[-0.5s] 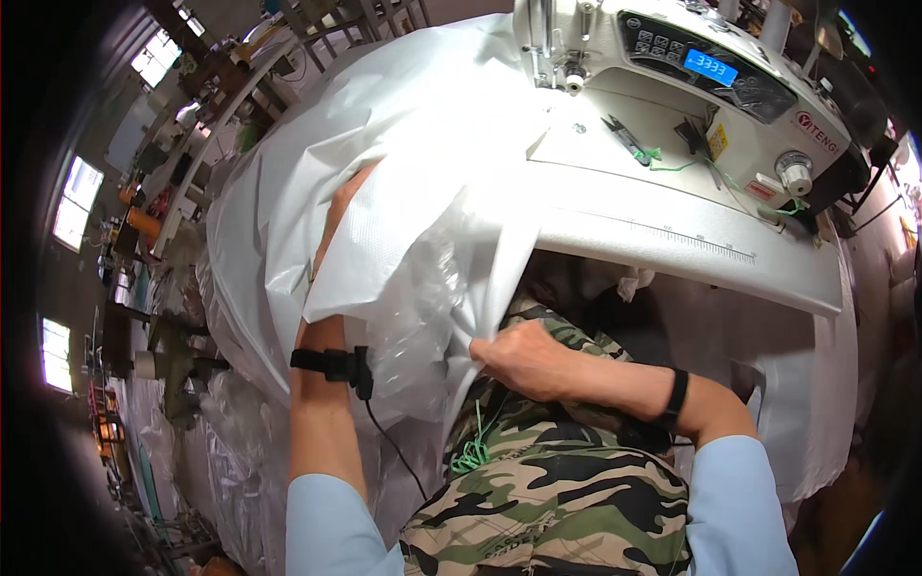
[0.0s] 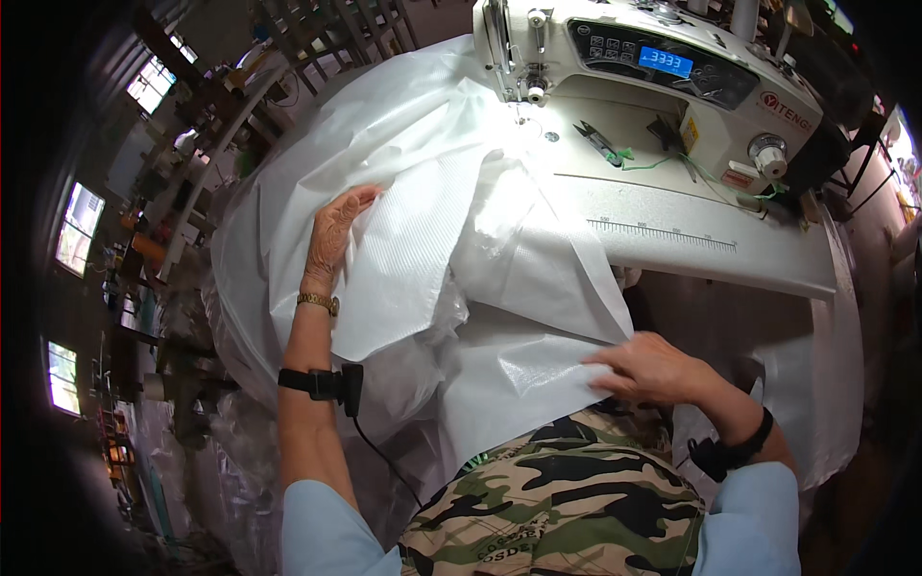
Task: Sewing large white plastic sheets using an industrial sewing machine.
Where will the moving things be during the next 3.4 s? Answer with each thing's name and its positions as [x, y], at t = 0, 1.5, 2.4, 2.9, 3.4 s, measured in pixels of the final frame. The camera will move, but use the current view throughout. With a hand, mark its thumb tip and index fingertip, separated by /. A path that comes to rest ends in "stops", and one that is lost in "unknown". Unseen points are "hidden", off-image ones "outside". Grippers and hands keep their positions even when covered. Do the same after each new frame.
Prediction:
large white woven plastic sheet: [411, 230] [423, 315] [423, 315] [464, 302] [450, 302]
clear plastic film liner: [408, 367] [410, 447] [378, 456] [396, 449] [380, 453]
left hand: [354, 193]/[375, 192] [290, 451]/[280, 442] [530, 462]/[539, 422] [558, 398]/[565, 361] [521, 422]/[529, 418]
right hand: [598, 382]/[591, 366] [568, 411]/[586, 431] [577, 405]/[570, 415] [569, 417]/[568, 419] [560, 447]/[555, 443]

